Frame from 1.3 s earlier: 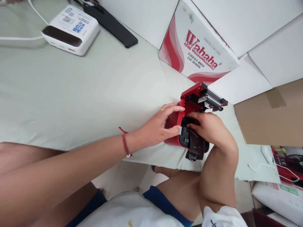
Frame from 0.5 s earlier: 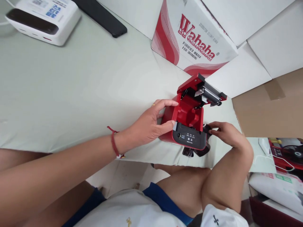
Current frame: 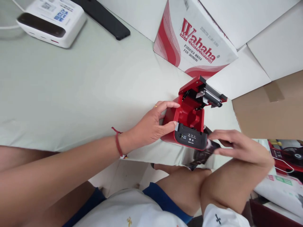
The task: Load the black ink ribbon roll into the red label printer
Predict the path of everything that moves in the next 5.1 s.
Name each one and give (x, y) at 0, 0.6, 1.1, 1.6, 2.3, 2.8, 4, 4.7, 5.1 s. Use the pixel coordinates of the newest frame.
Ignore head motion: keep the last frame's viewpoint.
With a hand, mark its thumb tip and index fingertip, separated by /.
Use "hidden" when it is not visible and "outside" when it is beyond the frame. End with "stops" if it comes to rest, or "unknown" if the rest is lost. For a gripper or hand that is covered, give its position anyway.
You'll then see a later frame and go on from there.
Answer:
black ink ribbon roll: (210, 146) (190, 116) (186, 121) (194, 138) (195, 136) (190, 140) (186, 118) (187, 117) (188, 114)
left hand: (176, 124)/(180, 108) (172, 140)/(191, 122) (182, 147)/(191, 150) (185, 154)/(193, 155) (175, 123)/(189, 112) (178, 123)/(180, 88) (177, 123)/(176, 106) stops
right hand: (212, 150)/(205, 145) (191, 120)/(186, 113) (224, 105)/(222, 92) (207, 124)/(199, 117) (203, 126)/(195, 123) (199, 147)/(187, 140) (187, 120)/(183, 115) (188, 118)/(184, 112) (189, 115)/(186, 109)

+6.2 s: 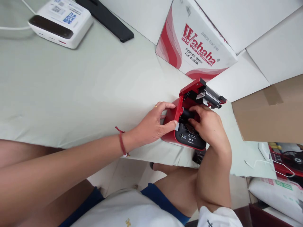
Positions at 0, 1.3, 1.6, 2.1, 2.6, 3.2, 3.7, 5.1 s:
black ink ribbon roll: (199, 157) (199, 157) (199, 157) (199, 157) (199, 125) (189, 116) (186, 122) (186, 122)
black ink ribbon roll: (188, 115) hidden (209, 131) (207, 131) (185, 162) stops
left hand: (177, 123)/(176, 109) (178, 123)/(176, 112) (177, 123)/(176, 111) (178, 123)/(176, 112) (177, 122)/(176, 112) (177, 122)/(176, 112) (178, 123)/(177, 112) (180, 125)/(183, 97)

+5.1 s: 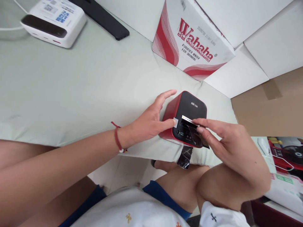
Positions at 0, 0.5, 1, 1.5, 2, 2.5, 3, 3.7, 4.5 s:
black ink ribbon roll: (196, 134) (196, 134) (188, 120) (190, 112) (209, 127) (203, 151) stops
black ink ribbon roll: (185, 158) (185, 158) (185, 158) (185, 158) (185, 158) (185, 158) (187, 152) (189, 115) (190, 133)
left hand: (178, 121)/(180, 93) (178, 123)/(177, 93) (179, 123)/(180, 103) (178, 122)/(177, 106) (178, 122)/(176, 107) (178, 121)/(176, 107) (179, 122)/(176, 107) (177, 122)/(175, 106) (179, 133)/(192, 117)
right hand: (201, 128)/(192, 123) (198, 137)/(188, 131) (187, 118)/(182, 112) (193, 118)/(192, 111) (211, 128)/(209, 126) (198, 135)/(193, 130) (198, 133)/(193, 129) (190, 117)/(186, 109) (230, 96)/(232, 81)

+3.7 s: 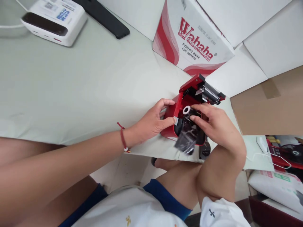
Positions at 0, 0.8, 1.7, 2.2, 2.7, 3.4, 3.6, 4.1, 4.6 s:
black ink ribbon roll: (190, 113) (191, 131) (191, 131) (191, 131) (191, 131) (191, 131) (191, 131) (191, 131) (186, 114)
left hand: (178, 120)/(176, 105) (180, 131)/(193, 115) (183, 140)/(200, 136) (181, 116)/(182, 120) (174, 119)/(187, 110) (172, 115)/(177, 93) (173, 115)/(176, 88) (174, 116)/(176, 86) (175, 119)/(180, 100)
right hand: (191, 116)/(186, 108) (230, 94)/(232, 80) (198, 123)/(194, 125) (196, 121)/(195, 130) (211, 104)/(207, 106) (195, 103)/(198, 110) (195, 113)/(192, 101) (189, 137)/(179, 129) (187, 114)/(180, 108)

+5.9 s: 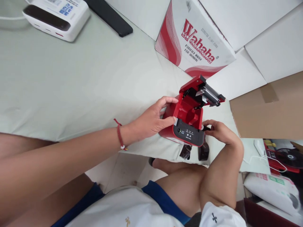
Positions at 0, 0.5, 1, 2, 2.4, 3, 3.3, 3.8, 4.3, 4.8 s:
black ink ribbon roll: (205, 131) (199, 118) (185, 117) (197, 135) (197, 135) (197, 135) (187, 118) (189, 115) (196, 120) (205, 126)
left hand: (177, 120)/(178, 104) (177, 120)/(179, 104) (176, 120)/(179, 104) (177, 111)/(188, 115) (175, 119)/(187, 115) (178, 121)/(184, 94) (178, 121)/(184, 102) (178, 121)/(182, 105) stops
right hand: (205, 133)/(202, 128) (203, 122)/(198, 113) (188, 117)/(182, 110) (202, 123)/(191, 118) (201, 118)/(192, 119) (200, 127)/(189, 125) (189, 118)/(182, 111) (191, 119)/(186, 111) unknown

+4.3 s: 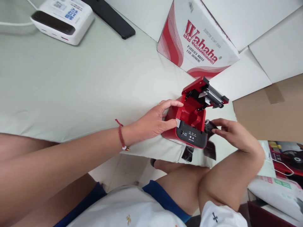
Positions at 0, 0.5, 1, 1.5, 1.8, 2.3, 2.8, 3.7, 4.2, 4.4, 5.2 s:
black ink ribbon roll: (198, 122) (208, 128) (206, 151) stops
black ink ribbon roll: (188, 154) (188, 154) (188, 154) (190, 130) (191, 116) (188, 117) (188, 118) hidden hidden hidden (188, 119)
left hand: (179, 122)/(183, 108) (180, 123)/(184, 108) (179, 123)/(183, 108) (178, 122)/(183, 108) (177, 122)/(183, 107) (177, 121)/(183, 107) (176, 122)/(183, 107) (177, 107)/(187, 101) (182, 109)/(185, 117) (179, 120)/(186, 116) (180, 122)/(187, 101)

